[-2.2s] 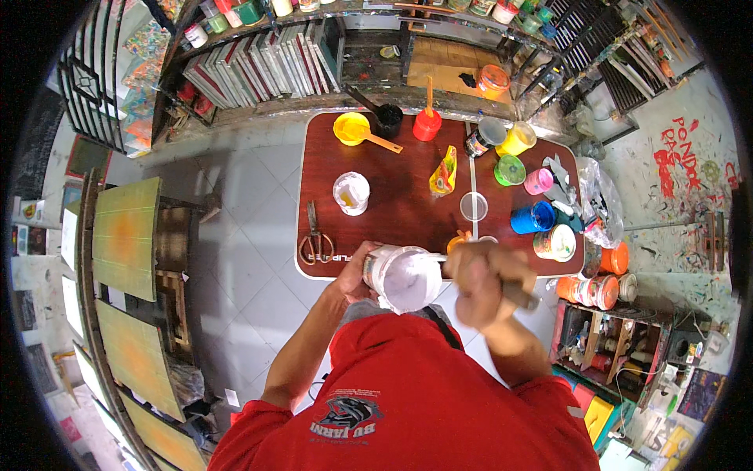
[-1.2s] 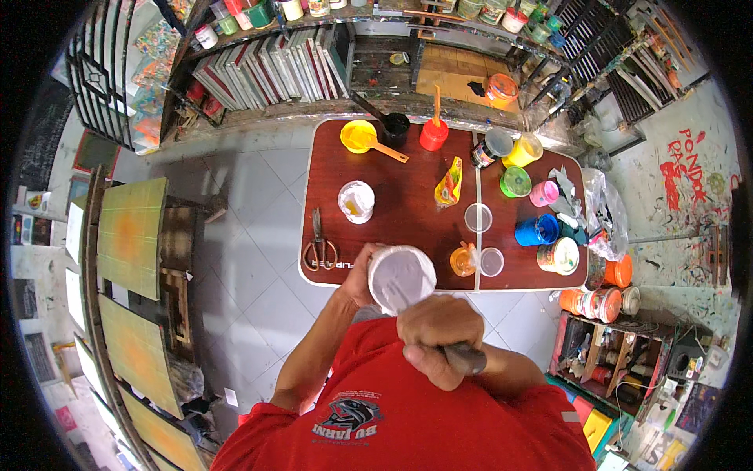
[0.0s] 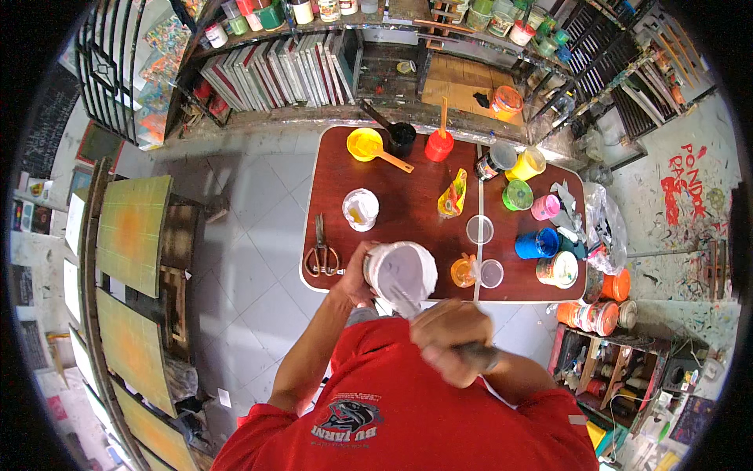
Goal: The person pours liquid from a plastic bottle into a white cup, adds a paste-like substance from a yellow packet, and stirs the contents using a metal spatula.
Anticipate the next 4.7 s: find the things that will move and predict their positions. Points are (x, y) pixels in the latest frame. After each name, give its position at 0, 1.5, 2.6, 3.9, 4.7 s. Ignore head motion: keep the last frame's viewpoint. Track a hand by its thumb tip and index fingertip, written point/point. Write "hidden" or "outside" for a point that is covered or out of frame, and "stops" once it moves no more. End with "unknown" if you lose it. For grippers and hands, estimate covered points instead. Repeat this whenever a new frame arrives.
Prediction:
white plastic paint tub: (401, 272) (397, 275) (408, 287) (398, 276) (394, 249)
long metal spatula: (419, 316) (430, 319) (414, 329) (420, 313) (462, 258)
left hand: (375, 243)/(404, 252) (374, 247)/(405, 254) (383, 254)/(412, 261) (372, 249)/(402, 255) (360, 229)/(390, 229)
right hand: (431, 349)/(448, 350) (449, 349)/(461, 353) (417, 361)/(428, 361) (430, 348)/(439, 349) (504, 281)/(524, 252)

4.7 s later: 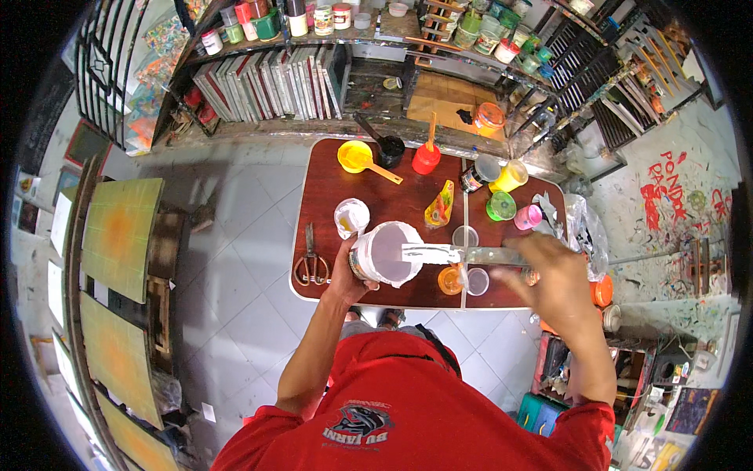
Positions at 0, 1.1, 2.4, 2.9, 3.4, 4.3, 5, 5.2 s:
white plastic paint tub: (387, 253) (373, 258) (367, 261) (375, 265) (359, 249) (361, 255) (383, 253) (370, 245)
long metal spatula: (459, 254) (446, 279) (443, 284) (391, 273) (392, 275) (450, 318) (403, 238) (408, 255)
left hand: (355, 234)/(383, 234) (348, 246)/(374, 241) (346, 248)/(375, 244) (354, 244)/(383, 241) (343, 236)/(368, 232) (344, 239)/(375, 238) (365, 234)/(398, 234) (352, 229)/(384, 231)
right hand: (499, 274)/(516, 247) (487, 305)/(509, 289) (486, 318)/(487, 305) (426, 298)/(420, 329) (419, 303)/(425, 327) (484, 335)/(488, 366) (426, 289)/(435, 277) (431, 300)/(441, 292)

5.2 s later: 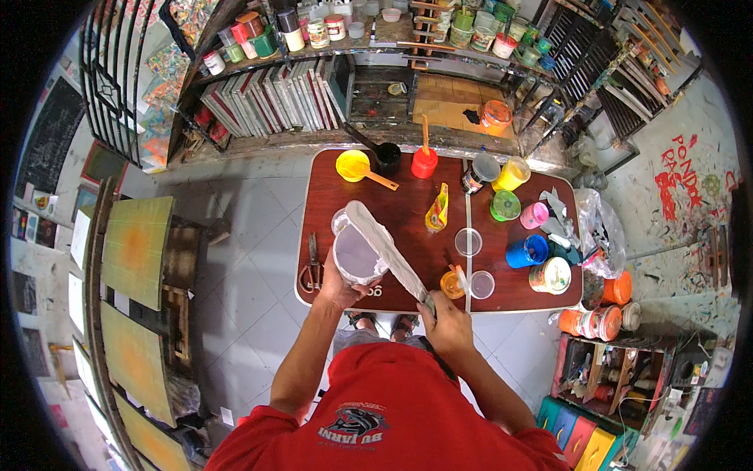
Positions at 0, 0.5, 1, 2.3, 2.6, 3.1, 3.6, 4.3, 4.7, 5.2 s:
white plastic paint tub: (361, 253) (356, 250) (354, 233) (352, 245) (363, 253) (362, 263) (369, 263) (373, 265) (365, 266) (346, 266)
long metal spatula: (397, 261) (429, 297) (433, 297) (446, 303) (453, 278) (439, 260) (426, 308) (405, 288) (382, 231) (404, 264)
left hand: (343, 237)/(376, 238) (335, 236)/(368, 240) (333, 238)/(364, 234) (309, 246)/(327, 233) (318, 238)/(337, 233) (320, 240)/(339, 232) (330, 237)/(348, 230) (337, 253)/(365, 253) (323, 259)/(343, 253) (296, 258)/(311, 234)
right hand: (419, 306)/(431, 298) (460, 334)/(472, 328) (467, 343)/(479, 333) (482, 346)/(495, 337) (506, 311)/(519, 295) (503, 286)/(493, 254) (456, 332)/(471, 326) (457, 292)/(456, 280) (442, 223)/(435, 206) (433, 272)/(458, 275)

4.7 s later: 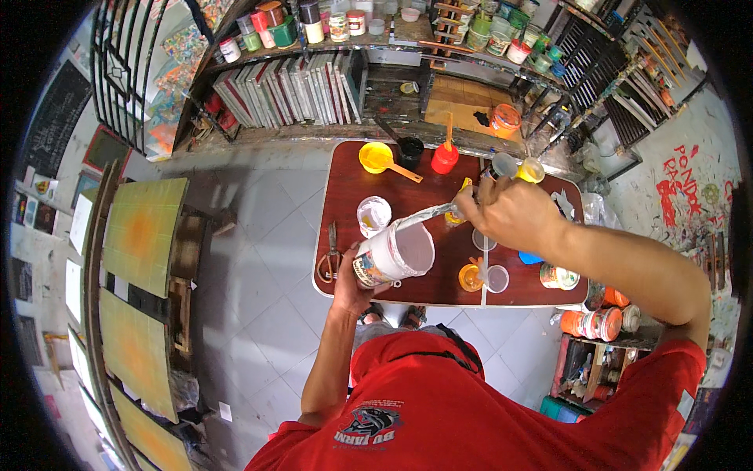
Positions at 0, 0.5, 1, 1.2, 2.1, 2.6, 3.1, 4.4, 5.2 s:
white plastic paint tub: (394, 253) (376, 252) (385, 256) (398, 259) (414, 269) (408, 275) (388, 278) (384, 268) (397, 262)
long metal spatula: (428, 213) (442, 248) (427, 282) (433, 270) (446, 265) (437, 283) (417, 310) (418, 287) (424, 276)
left hand: (353, 245)/(372, 240) (326, 243)/(340, 220) (336, 241)/(358, 222) (355, 239)/(381, 228) (391, 251)/(419, 250) (380, 257)/(408, 255) (364, 256)/(392, 257) (372, 248)/(395, 246) (371, 241)/(398, 240)
right hand: (485, 208)/(480, 191) (471, 256)/(492, 260) (441, 279)/(450, 311) (453, 273)/(457, 285) (441, 275)/(458, 292) (447, 287)/(462, 302) (438, 312)/(445, 318) (432, 289)/(439, 292) (427, 306)/(438, 307)

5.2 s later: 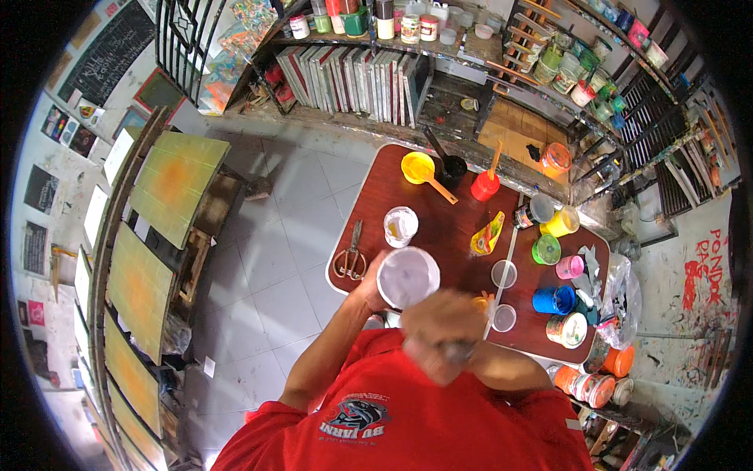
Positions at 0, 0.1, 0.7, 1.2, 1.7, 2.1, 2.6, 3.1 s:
white plastic paint tub: (408, 278) (396, 275) (402, 278) (409, 279) (409, 297) (411, 287) (407, 293) (405, 295)
long metal spatula: (421, 306) (417, 307) (432, 286) (414, 307) (441, 282) (441, 284) (429, 309) (423, 292)
left hand: (389, 251)/(415, 257) (384, 250)/(414, 256) (384, 255)/(412, 261) (390, 255)/(417, 259) (390, 267)/(422, 277) (392, 269)/(421, 275) (388, 273)/(418, 276) (390, 280)/(413, 284)
right hand: (415, 336)/(426, 339) (417, 330)/(429, 331) (442, 304)/(457, 315) (424, 315)/(431, 324) (452, 268)/(462, 296) (439, 289)/(442, 303) (437, 299)/(438, 320) (429, 275)/(437, 280)

